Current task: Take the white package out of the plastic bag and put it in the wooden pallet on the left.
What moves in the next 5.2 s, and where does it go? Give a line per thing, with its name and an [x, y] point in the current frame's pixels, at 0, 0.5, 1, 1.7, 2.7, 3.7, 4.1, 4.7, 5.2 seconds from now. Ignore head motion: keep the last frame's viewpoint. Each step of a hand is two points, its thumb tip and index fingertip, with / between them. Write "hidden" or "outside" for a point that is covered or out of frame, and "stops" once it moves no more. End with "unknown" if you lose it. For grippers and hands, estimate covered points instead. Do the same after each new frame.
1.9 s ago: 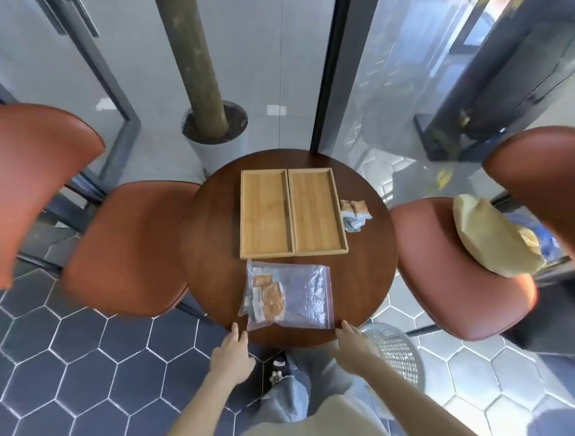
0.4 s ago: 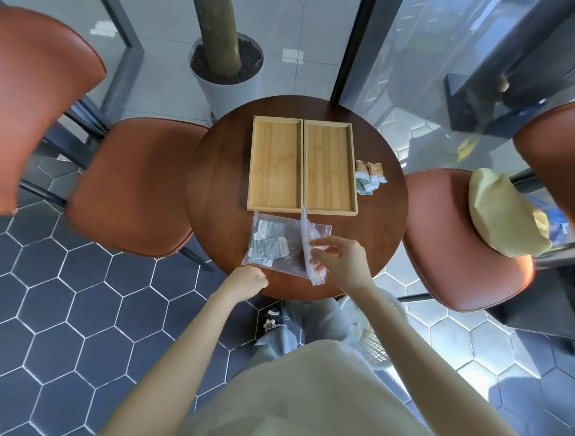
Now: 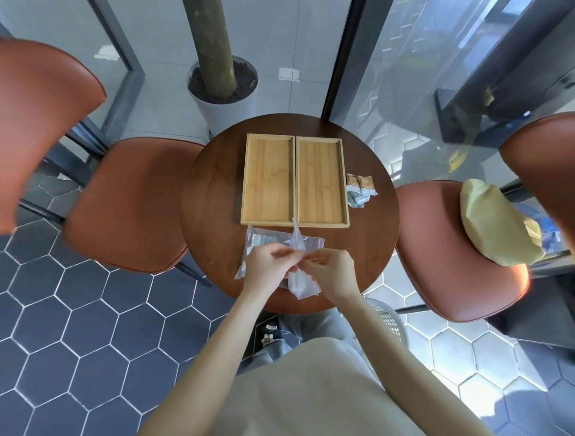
clear zip bag: [299, 261] [306, 272] [315, 268] [314, 262] [299, 206] [280, 158] [275, 148] [291, 129] [284, 210]
left hand: [303, 251]/[300, 254] [305, 263]/[303, 260] [288, 258]/[292, 262] [291, 253]/[291, 247] [278, 174]/[279, 172] [257, 216]/[241, 199] [265, 231]/[246, 211] [259, 224]/[246, 215] [243, 208]/[250, 208]
right hand: [300, 260]/[297, 261] [307, 268]/[307, 271] [349, 249]/[348, 250] [343, 251]/[339, 247] [330, 230]/[319, 229] [300, 168]/[300, 168] [288, 144]/[283, 147] [318, 135]/[317, 135] [320, 209]/[314, 208]

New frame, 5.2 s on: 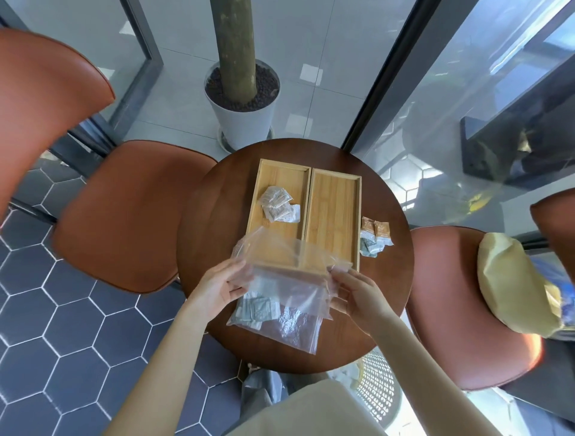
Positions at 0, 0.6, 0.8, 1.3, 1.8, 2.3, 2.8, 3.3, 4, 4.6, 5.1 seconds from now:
clear zip bag: [289, 270] [241, 294] [231, 295] [208, 294] [206, 294] [205, 295] [219, 296] [215, 300] stops
clear zip bag: [279, 316] [279, 316] [279, 316] [279, 316] [279, 316] [282, 308] [295, 319] [313, 334] [307, 351] [298, 342] [303, 340]
left hand: [245, 260]/[252, 256] [205, 306]/[208, 289] [192, 307]/[192, 292] [239, 303]/[231, 280] [256, 318]/[236, 282] [258, 320]/[237, 282] [259, 309]/[240, 279] [294, 315]/[293, 310] [312, 343]/[315, 347] [304, 342]/[312, 358] [276, 337]/[280, 333]
right hand: [330, 274]/[324, 272] [274, 317]/[271, 313] [259, 320]/[263, 317] [243, 316]/[252, 314] [303, 330]/[330, 315] [310, 317]/[310, 314] [297, 324]/[300, 326] [328, 337]/[321, 338] [315, 345]/[311, 346] [321, 337]/[311, 334] [351, 330]/[338, 314]

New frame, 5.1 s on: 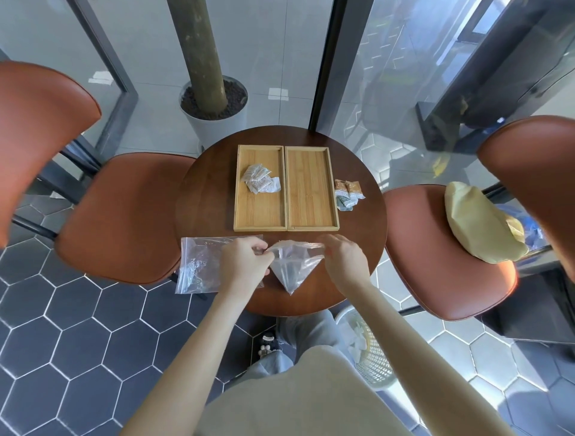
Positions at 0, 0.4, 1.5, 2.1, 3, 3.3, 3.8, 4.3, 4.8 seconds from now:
clear zip bag: [294, 262] [308, 259] [334, 225] [320, 192] [326, 164] [325, 169] [275, 216] [244, 253] [225, 259]
left hand: [268, 253]/[272, 251] [278, 253]/[284, 253] [290, 195]/[298, 197] [253, 275]/[234, 259] [254, 283]/[234, 259] [252, 281]/[235, 258] [242, 261]/[238, 252] [205, 250]/[210, 250] [182, 247]/[185, 255]
right hand: [331, 247]/[320, 239] [331, 244]/[328, 241] [355, 259]/[348, 261] [337, 207]/[338, 207] [331, 157]/[332, 156] [336, 157]/[336, 158] [307, 216]/[307, 206] [285, 254]/[279, 243] [262, 266]/[266, 261]

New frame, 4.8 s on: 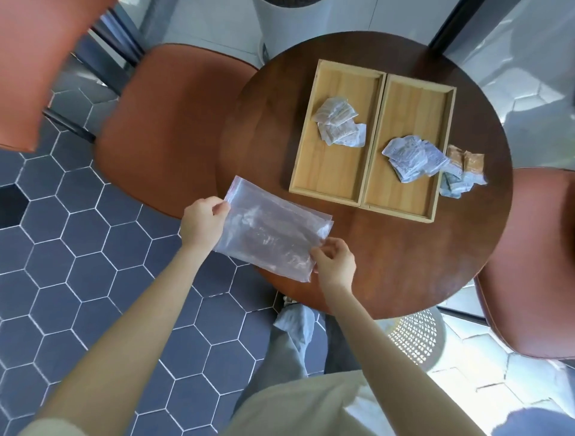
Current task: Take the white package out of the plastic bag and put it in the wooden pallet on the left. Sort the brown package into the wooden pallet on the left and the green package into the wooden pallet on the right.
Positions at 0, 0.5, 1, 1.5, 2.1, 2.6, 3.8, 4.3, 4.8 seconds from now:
clear zip bag: [272, 229] [277, 230] [285, 222] stops
brown and white sachet: [455, 159] [455, 159] [455, 159] [455, 159] [455, 159] [476, 152] [331, 171] stops
brown and white sachet: [473, 167] [473, 167] [473, 167] [473, 167] [473, 167] [482, 169] [356, 160] [338, 171] [344, 173]
left hand: [222, 203]/[224, 212] [264, 243]/[264, 219] [322, 204]/[310, 198] [445, 150]/[432, 159] [457, 162]/[459, 138] [476, 154]/[477, 143] [329, 169]/[326, 158] [320, 169]/[323, 154] [327, 190]/[330, 171]
right hand: [315, 250]/[321, 242] [311, 261]/[311, 242] [354, 218]/[339, 214] [473, 174]/[464, 178] [470, 170]/[472, 171] [486, 174]/[484, 167] [366, 159]/[360, 158] [344, 182]/[342, 174] [351, 197]/[349, 180]

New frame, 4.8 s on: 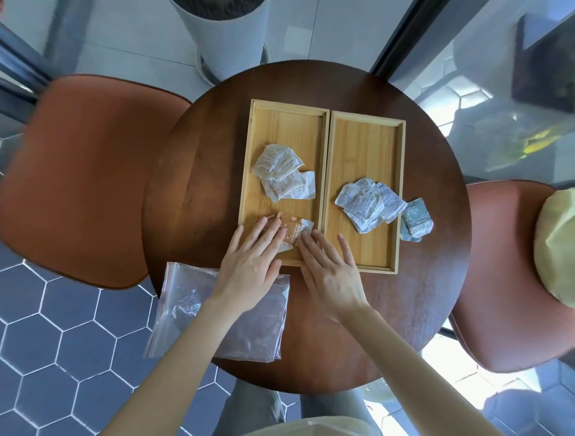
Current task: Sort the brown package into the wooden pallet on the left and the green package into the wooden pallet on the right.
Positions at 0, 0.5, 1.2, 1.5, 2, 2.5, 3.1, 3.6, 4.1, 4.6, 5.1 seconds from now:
brown and white sachet: [302, 185] [302, 185] [295, 180] [310, 166] [298, 168] [297, 187] stops
brown and white sachet: hidden hidden hidden hidden hidden [303, 157] [307, 143] stops
brown and white sachet: hidden hidden [298, 127] [298, 127] [298, 127] [298, 127] [289, 126] [264, 162] [279, 149] stops
brown and white sachet: hidden hidden hidden hidden hidden hidden hidden hidden [302, 175] [322, 170] [296, 197]
left hand: [279, 257]/[280, 229] [274, 180]/[267, 160] [258, 158]/[255, 150] [254, 174]/[248, 171] [267, 184]/[266, 176] [288, 157]/[291, 129] [278, 133]/[274, 129] [259, 170]/[249, 158] [286, 183]/[279, 156] [293, 210]/[287, 183] [271, 190]/[268, 168]
right hand: [307, 262]/[302, 239] [310, 183]/[309, 176] [300, 182]/[299, 178] [316, 162]/[315, 163] [293, 203]/[294, 182] [313, 201]/[318, 179] [312, 190]/[307, 182] [315, 185]/[306, 178] [311, 189]/[300, 179] [349, 161]/[329, 152] [312, 202]/[308, 195]

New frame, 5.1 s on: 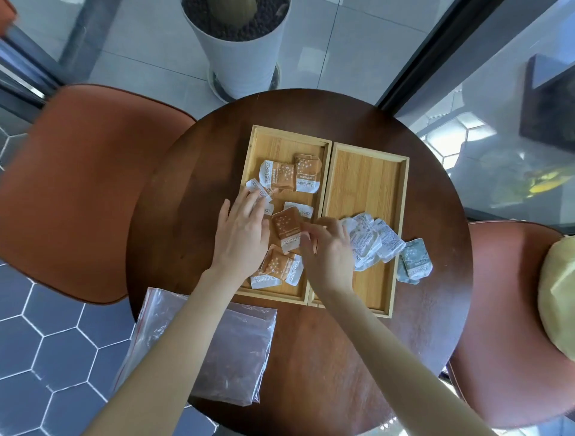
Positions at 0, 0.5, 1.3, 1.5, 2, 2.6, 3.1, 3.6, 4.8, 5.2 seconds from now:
green and white sachet: [407, 272] [407, 272] [407, 272] [407, 272] [417, 273] [337, 284] stops
green and white sachet: [416, 259] [416, 259] [416, 259] [416, 259] [438, 271] [366, 283] stops
green and white sachet: [362, 240] [362, 240] [362, 240] [362, 240] [362, 240] [362, 240] [367, 235] [369, 215] [359, 189] [358, 186]
green and white sachet: [389, 240] [389, 240] [389, 240] [389, 240] [389, 240] [389, 240] [380, 238] [384, 222] [380, 200] [395, 185]
left hand: [265, 218]/[264, 195] [280, 223]/[276, 211] [412, 263]/[412, 231] [406, 271]/[405, 235] [410, 263]/[413, 262] [334, 273]/[336, 270] [354, 258]/[365, 227] [358, 218]/[362, 204] [354, 203]/[354, 169] [364, 237]/[363, 218]
right hand: [306, 235]/[302, 227] [313, 250]/[305, 238] [424, 279]/[432, 269] [417, 268]/[432, 260] [437, 276]/[443, 274] [387, 286]/[376, 280] [394, 267]/[385, 236] [396, 228]/[391, 224] [384, 193]/[395, 182] [408, 178]/[407, 175]

